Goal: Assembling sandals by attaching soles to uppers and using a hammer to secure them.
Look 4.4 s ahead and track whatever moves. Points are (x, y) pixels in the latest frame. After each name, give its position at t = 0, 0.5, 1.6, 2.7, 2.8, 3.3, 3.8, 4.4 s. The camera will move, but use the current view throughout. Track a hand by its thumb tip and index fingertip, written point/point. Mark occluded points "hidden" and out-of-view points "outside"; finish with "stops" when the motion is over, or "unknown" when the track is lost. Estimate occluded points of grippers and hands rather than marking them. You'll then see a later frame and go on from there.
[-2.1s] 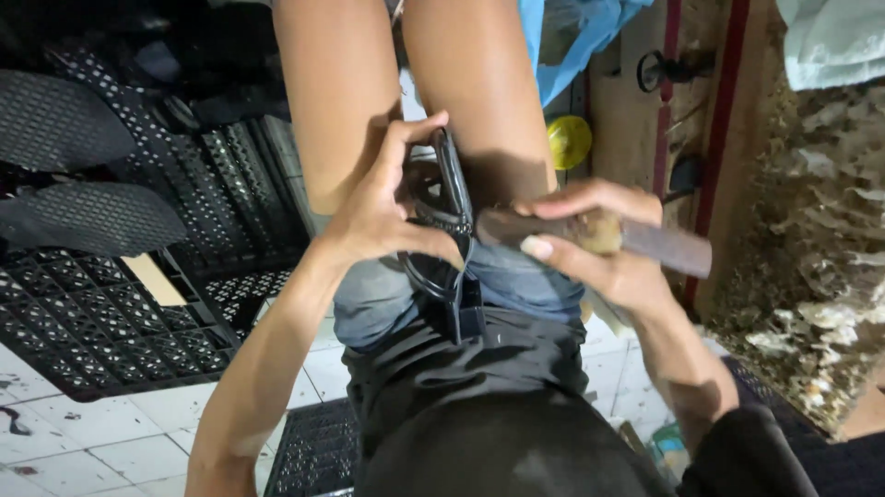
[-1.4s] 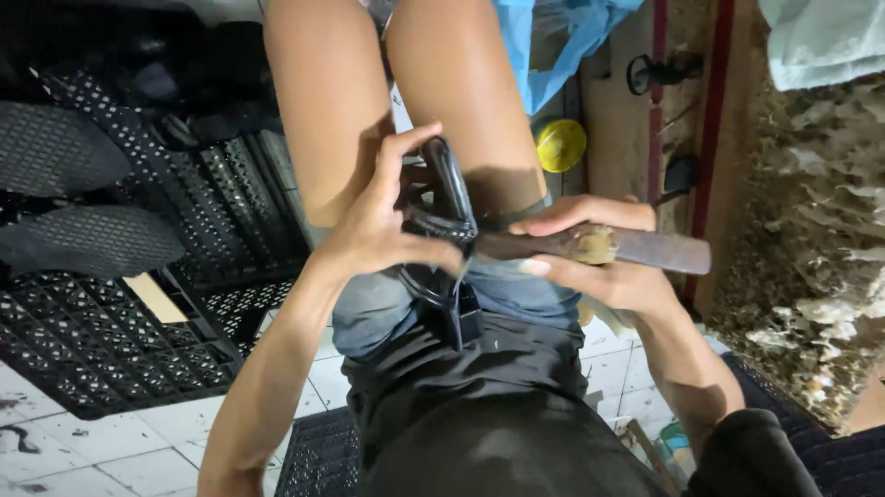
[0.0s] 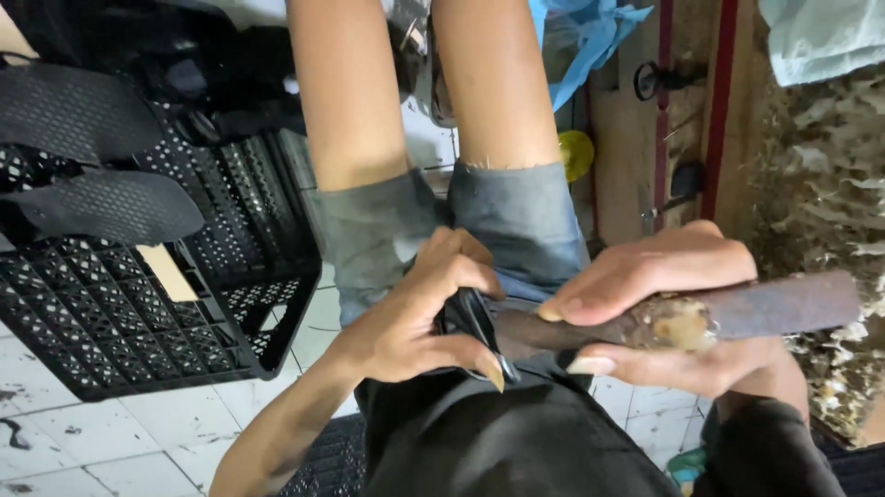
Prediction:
rusty metal hammer tool: (675, 320) (657, 289) (572, 326) (603, 321) (601, 301) (592, 250) (595, 276) (577, 287)
black strappy heeled sandal: (473, 324) (479, 334) (442, 164) (444, 179) (442, 175) (429, 184) (440, 190) (439, 198)
left hand: (495, 364)/(490, 295) (485, 350)/(500, 305) (480, 264)/(433, 201) (490, 286)/(461, 221) (489, 282)/(463, 224) (481, 287)/(453, 227) (476, 280)/(467, 215) (479, 304)/(451, 237)
right hand: (590, 346)/(574, 311) (564, 339)/(546, 292) (499, 285)/(522, 266) (545, 314)/(553, 295) (545, 304)/(554, 280) (536, 267)/(531, 242) (540, 285)/(544, 255) (506, 305)/(516, 254)

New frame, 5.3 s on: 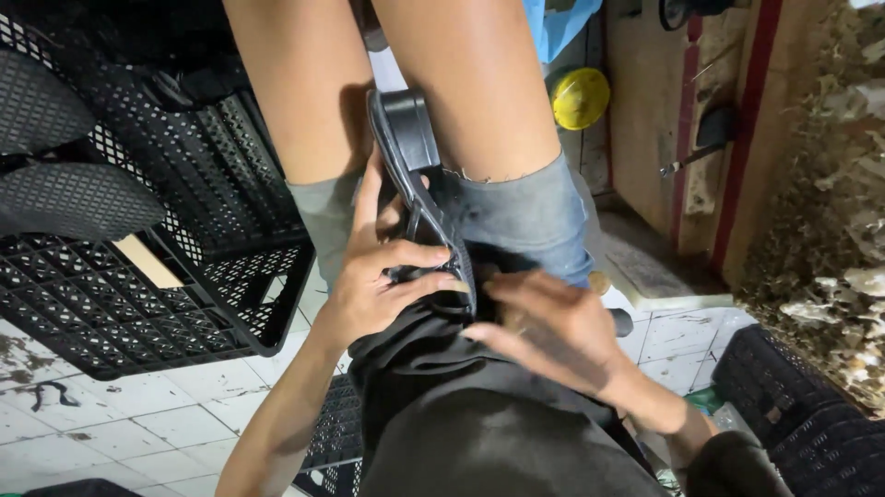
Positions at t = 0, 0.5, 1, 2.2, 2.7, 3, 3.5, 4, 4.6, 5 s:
rusty metal hammer tool: (574, 306) (577, 255) (575, 251) (567, 238) (580, 236) (570, 227) (559, 242) (531, 303) (560, 223) (565, 186)
left hand: (452, 286)/(444, 264) (449, 274)/(397, 210) (449, 284)/(409, 151) (452, 279)/(389, 124) (446, 269)/(388, 123) (453, 274)/(408, 125) (448, 271)/(412, 127) (443, 296)/(388, 122) (427, 238)/(407, 97) (416, 224)/(402, 92)
right hand: (476, 331)/(488, 288) (529, 272)/(524, 247) (525, 271)/(521, 250) (512, 266)/(506, 249) (524, 259)/(519, 230) (490, 266)/(488, 238) (489, 260)/(492, 232) (461, 296)/(476, 251) (491, 239)/(497, 211) (493, 213)/(493, 178)

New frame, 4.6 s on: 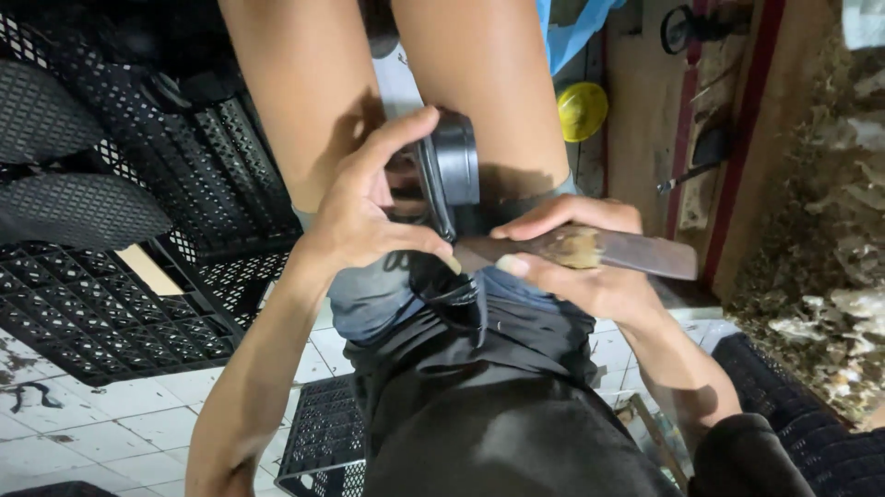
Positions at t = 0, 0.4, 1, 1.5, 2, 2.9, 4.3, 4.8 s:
rusty metal hammer tool: (578, 250) (585, 216) (571, 211) (608, 253) (596, 127) (756, 479) (773, 409) (698, 393)
black strappy heeled sandal: (449, 224) (446, 215) (445, 214) (439, 206) (432, 191) (455, 331) (432, 336) (466, 351)
left hand: (444, 256)/(430, 121) (434, 244)/(428, 118) (434, 243)/(427, 121) (411, 152)/(411, 110) (398, 115)/(414, 99) (499, 390)/(465, 289) (453, 299)/(487, 242) (462, 208)/(494, 236)
right hand: (510, 262)/(517, 236) (514, 239)/(515, 205) (503, 244)/(506, 208) (491, 245)/(484, 205) (487, 131)/(502, 105) (577, 435)/(590, 401) (677, 424)/(650, 335) (568, 355)/(573, 328)

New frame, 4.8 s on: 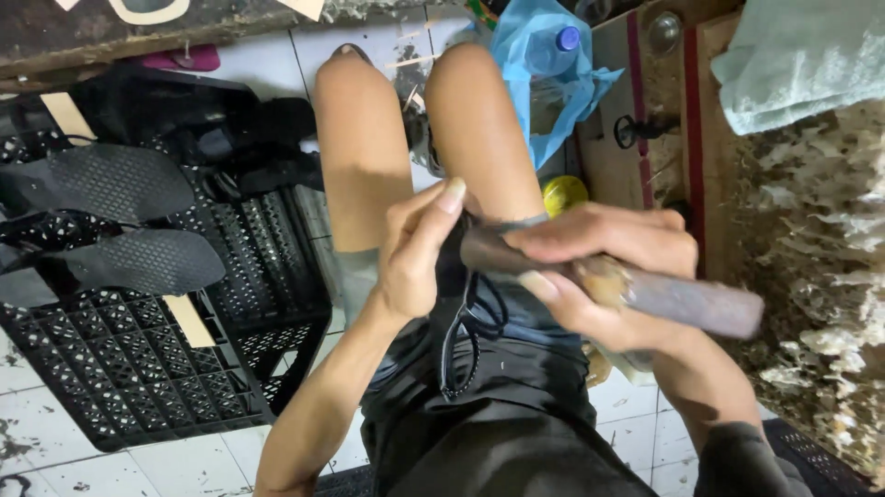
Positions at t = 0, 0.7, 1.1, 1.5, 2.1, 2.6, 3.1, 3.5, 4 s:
rusty metal hammer tool: (608, 282) (536, 234) (522, 237) (535, 239) (559, 274) (543, 275) (555, 269) (534, 277) (546, 250)
black strappy heeled sandal: (463, 304) (454, 250) (454, 246) (459, 252) (464, 262) (456, 263) (455, 262) (452, 259) (448, 263)
left hand: (457, 193)/(481, 222) (421, 127)/(456, 162) (423, 121)/(452, 157) (432, 126)/(458, 160) (462, 264)/(445, 173) (460, 253)/(443, 178) (453, 257)/(439, 176) (457, 244)/(440, 172) (427, 193)/(438, 164)
right hand: (526, 267)/(528, 252) (479, 204)/(475, 190) (472, 202)/(467, 190) (481, 212)/(475, 199) (513, 253)/(510, 233) (497, 242)/(494, 232) (508, 248)/(503, 231) (487, 245)/(482, 239) (479, 224)/(474, 209)

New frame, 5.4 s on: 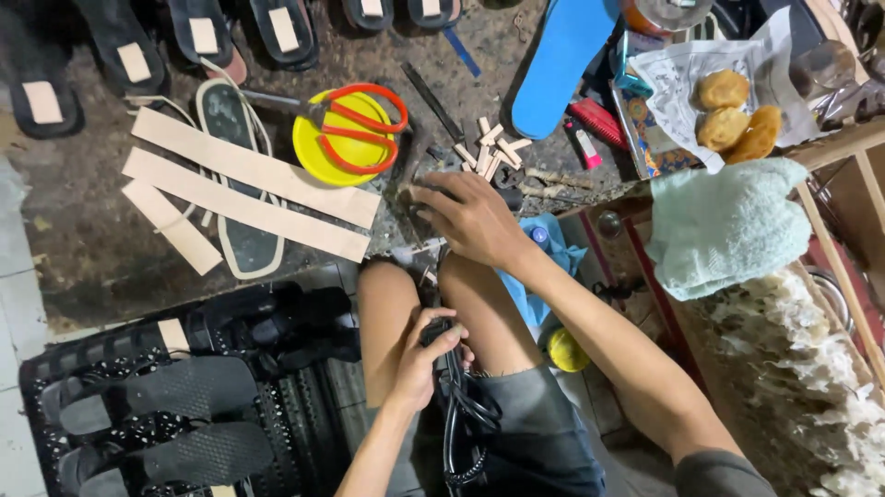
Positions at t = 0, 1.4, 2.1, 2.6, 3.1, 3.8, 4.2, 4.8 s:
rusty metal hammer tool: (411, 173) (473, 207) stops
black strappy heeled sandal: (459, 400) outside (700, 1) (792, 216) outside outside outside outside
left hand: (455, 332)/(452, 315) outside outside outside outside outside outside outside
right hand: (427, 211)/(413, 195) outside outside outside outside (829, 300)/outside outside outside

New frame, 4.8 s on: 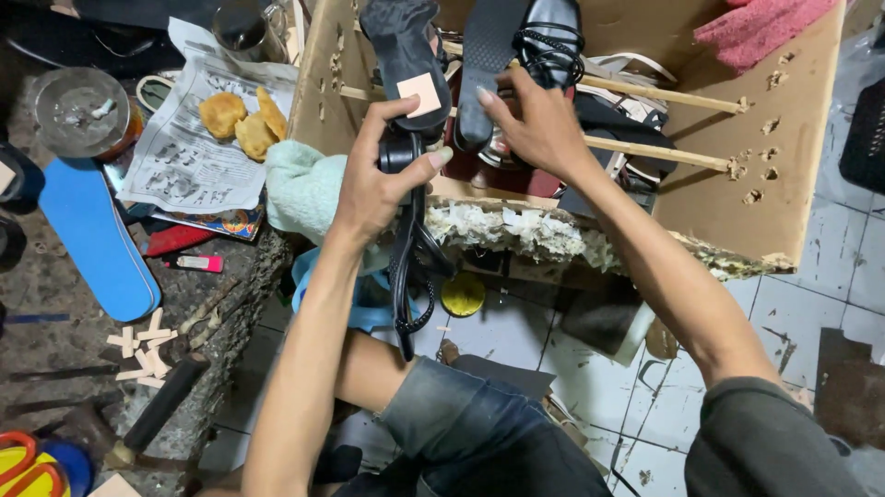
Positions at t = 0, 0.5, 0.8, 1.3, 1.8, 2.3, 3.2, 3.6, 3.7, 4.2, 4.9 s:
black strappy heeled sandal: (409, 242) (416, 238) (405, 229) (401, 226) (404, 231) (409, 229) (496, 217) stops
black strappy sandal upper: (549, 55) (556, 65) (556, 65) (556, 65) (556, 65) (556, 65) (556, 65) (556, 65) (556, 65) (617, 83) (622, 87)
black strappy sandal upper: (440, 52) (438, 107) (457, 39) (419, 43) (427, 46) (504, 61) (622, 52) (514, 48) (499, 47) (558, 58) (553, 69)
black sandal sole: (407, 62) (429, 42) (441, 35) (435, 39) (429, 42) stops
left hand: (441, 157)/(420, 109) (459, 151)/(418, 70) (383, 107)/(388, 101) (373, 103)/(388, 104) (379, 107)/(392, 106) (395, 105)/(395, 110) (512, 98)/(508, 102) (503, 94)/(491, 104) (486, 91)/(480, 99) stops
right hand: (482, 98)/(497, 93) (445, 66)/(448, 51) (452, 64)/(447, 34) (406, 127)/(409, 94) (409, 98)/(406, 93) (473, 73)/(487, 68) (550, 86)/(584, 64) (495, 127)/(502, 92) (491, 135)/(487, 101) (522, 147)/(537, 116) (539, 175)/(536, 133)

